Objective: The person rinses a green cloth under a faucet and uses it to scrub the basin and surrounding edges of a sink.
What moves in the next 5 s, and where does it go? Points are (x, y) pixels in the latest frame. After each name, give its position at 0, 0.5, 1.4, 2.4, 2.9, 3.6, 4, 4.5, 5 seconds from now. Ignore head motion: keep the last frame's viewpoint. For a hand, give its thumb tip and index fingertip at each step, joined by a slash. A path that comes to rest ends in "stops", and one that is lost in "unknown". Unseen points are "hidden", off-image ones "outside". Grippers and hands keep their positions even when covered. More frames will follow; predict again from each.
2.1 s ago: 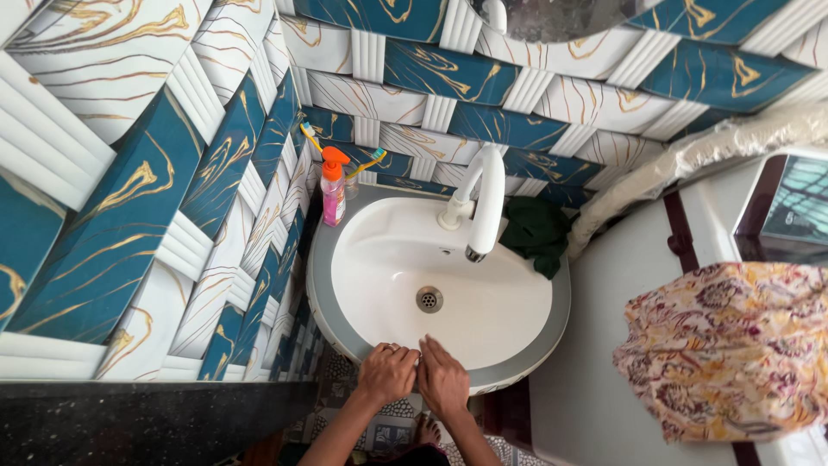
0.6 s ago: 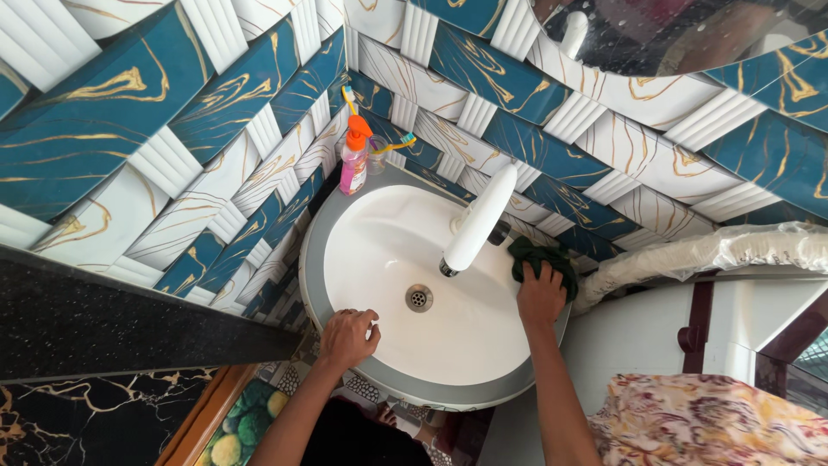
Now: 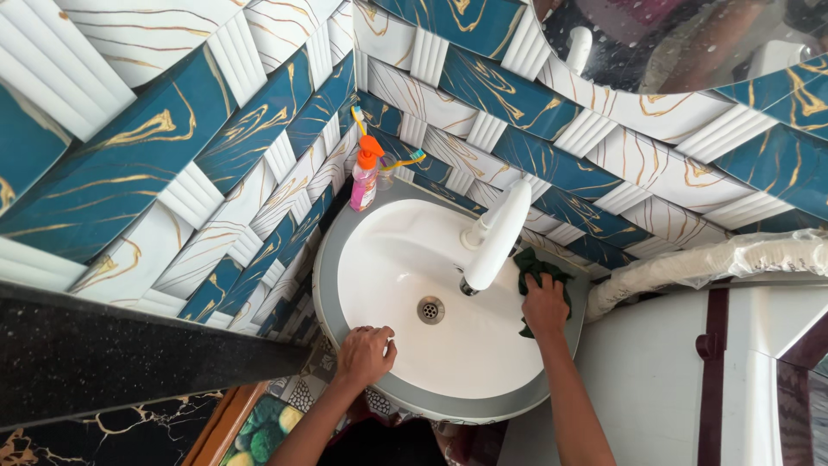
dark green cloth: (541, 278) (433, 266) (420, 229) (424, 227) (397, 231) (400, 222) (420, 219) (418, 219) (404, 280)
left hand: (390, 343)/(387, 340) (396, 345)/(395, 339) (375, 298)/(375, 295) (374, 301)/(373, 299) (374, 302)/(373, 300) (374, 302)/(373, 299) (374, 301)/(372, 299) (372, 303)/(369, 302) (384, 304)/(374, 292)
right hand: (534, 294)/(529, 277) (448, 262)/(443, 235) (409, 241)/(401, 226) (411, 235)/(409, 220) (390, 243)/(380, 229) (394, 239)/(396, 237) (408, 228)/(406, 220) (400, 230)/(398, 220) (414, 285)/(408, 252)

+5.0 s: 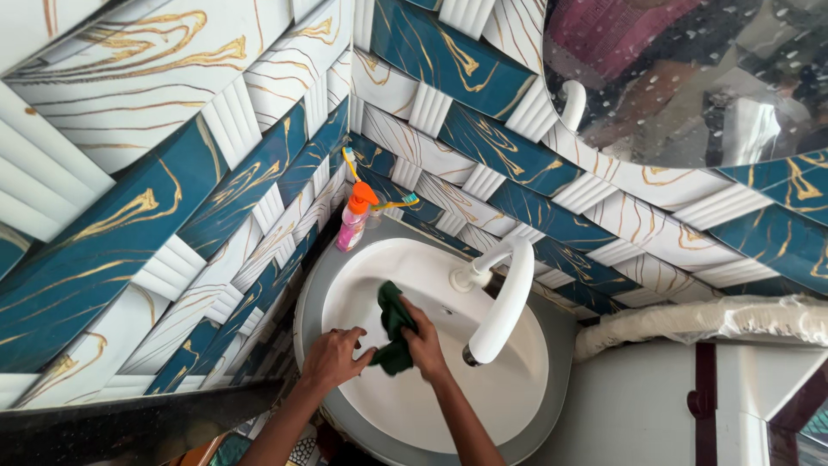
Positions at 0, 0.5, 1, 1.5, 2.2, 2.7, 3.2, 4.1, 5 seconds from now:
dark green cloth: (395, 329) (392, 373) (414, 379) (420, 395) (431, 396) (453, 405) (438, 388) (452, 369) (460, 385)
left hand: (372, 351)/(362, 336) (370, 373)/(365, 338) (395, 391)/(400, 365) (402, 391)/(409, 372) (438, 402)/(438, 364) (449, 417)/(446, 378) (436, 398)/(427, 383) (448, 398)/(421, 327) (440, 371)/(447, 352)
right hand: (404, 332)/(399, 296) (415, 377)/(405, 363) (437, 390)/(424, 372) (443, 423)/(443, 381) (441, 420)/(432, 387) (464, 422)/(467, 378) (461, 415)/(478, 373) (472, 383)/(472, 363) (474, 386)/(471, 360)

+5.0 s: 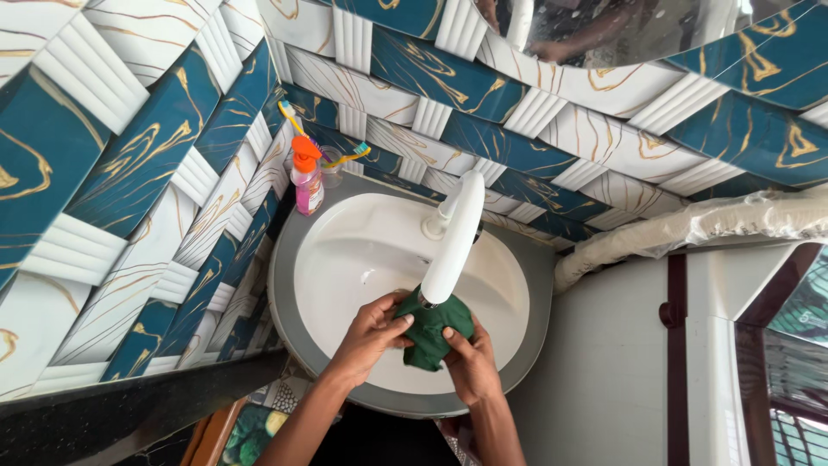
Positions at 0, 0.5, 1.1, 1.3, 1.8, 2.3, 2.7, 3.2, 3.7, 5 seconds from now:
dark green cloth: (433, 329) (435, 313) (386, 334) (381, 312) (390, 344) (413, 317) (462, 311) (447, 330) (444, 311) (493, 311)
left hand: (410, 318)/(418, 298) (428, 332)/(426, 315) (380, 300)/(387, 278) (383, 303)/(382, 270) (404, 324)/(420, 297) (403, 378)/(397, 358) (439, 317)/(436, 294) (434, 308)/(434, 296) (427, 299)/(409, 301) (444, 306)/(443, 313)
right hand: (446, 327)/(445, 304) (443, 332)/(462, 309) (415, 340)/(420, 315) (430, 329)/(430, 313) (420, 358)/(410, 333) (498, 289)/(499, 295) (486, 302)/(488, 304) (498, 309)/(496, 299) (498, 292)/(473, 284) (537, 324)/(535, 269)

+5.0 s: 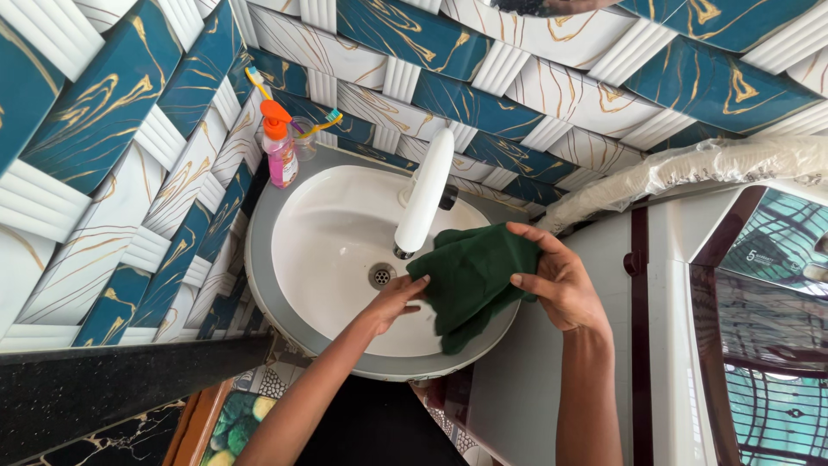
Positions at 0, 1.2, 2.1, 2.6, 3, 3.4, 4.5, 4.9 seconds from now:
dark green cloth: (474, 278) (435, 255) (430, 246) (406, 272) (414, 274) (421, 257) (425, 261) (427, 255)
left hand: (427, 278)/(427, 287) (363, 237)/(362, 210) (353, 258)/(358, 225) (347, 246)/(349, 240) (356, 243)/(357, 243) (357, 225)/(357, 223) (360, 227)/(350, 199) (357, 220)/(363, 207)
right hand: (514, 282)/(510, 230) (511, 264)/(510, 235) (484, 280)/(489, 272) (480, 275)/(484, 259) (487, 267)/(489, 264) (490, 271)/(502, 256) stops

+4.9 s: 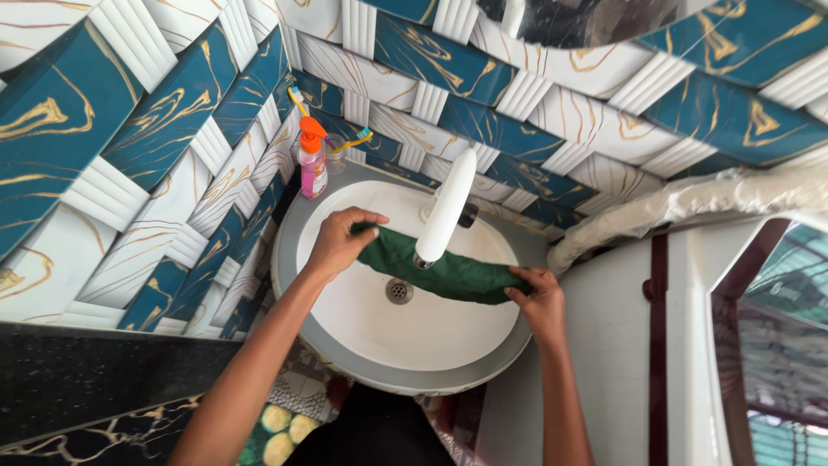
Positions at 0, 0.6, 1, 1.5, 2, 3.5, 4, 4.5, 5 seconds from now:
dark green cloth: (442, 269) (455, 271) (438, 283) (433, 290) (428, 287) (420, 284) (425, 303) (405, 320) (403, 313)
left hand: (377, 232)/(383, 219) (380, 269)/(394, 269) (400, 314)/(394, 317) (405, 311)/(403, 314) (399, 258)/(388, 267) (390, 249)/(412, 272) (422, 299)/(427, 288) (400, 316)/(406, 301) (316, 266)/(301, 253)
right hand: (507, 292)/(513, 269) (519, 256)/(519, 251) (507, 239)/(504, 232) (493, 251)/(493, 244) (460, 274)/(466, 273) (424, 298)/(430, 275) (459, 283)/(450, 272) (415, 335)/(421, 311) (416, 315)/(411, 299)

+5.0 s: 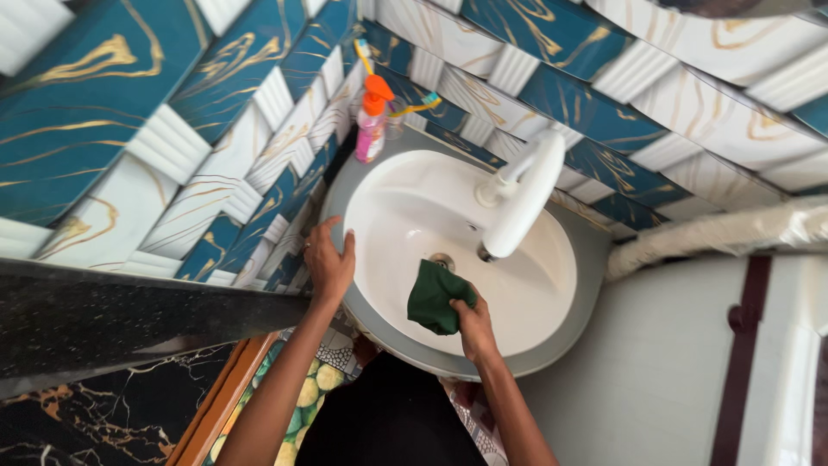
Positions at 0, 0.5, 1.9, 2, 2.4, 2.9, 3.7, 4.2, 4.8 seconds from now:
dark green cloth: (439, 298) (381, 315) (388, 289) (378, 266) (489, 311) (495, 295) (494, 276) (371, 264) (499, 286)
left hand: (355, 236)/(341, 221) (333, 207)/(321, 203) (331, 213)/(316, 207) (332, 214)/(317, 208) (331, 214)/(312, 208) (333, 212)/(314, 207) (333, 212)/(313, 206) (333, 210)/(315, 205) (330, 217)/(309, 213)
right hand: (452, 302)/(449, 284) (363, 338)/(372, 299) (383, 308)/(379, 278) (370, 287)/(368, 252) (478, 328)/(472, 322) (483, 323)/(458, 296) (485, 295)/(485, 273) (367, 262)/(369, 246) (458, 306)/(486, 278)

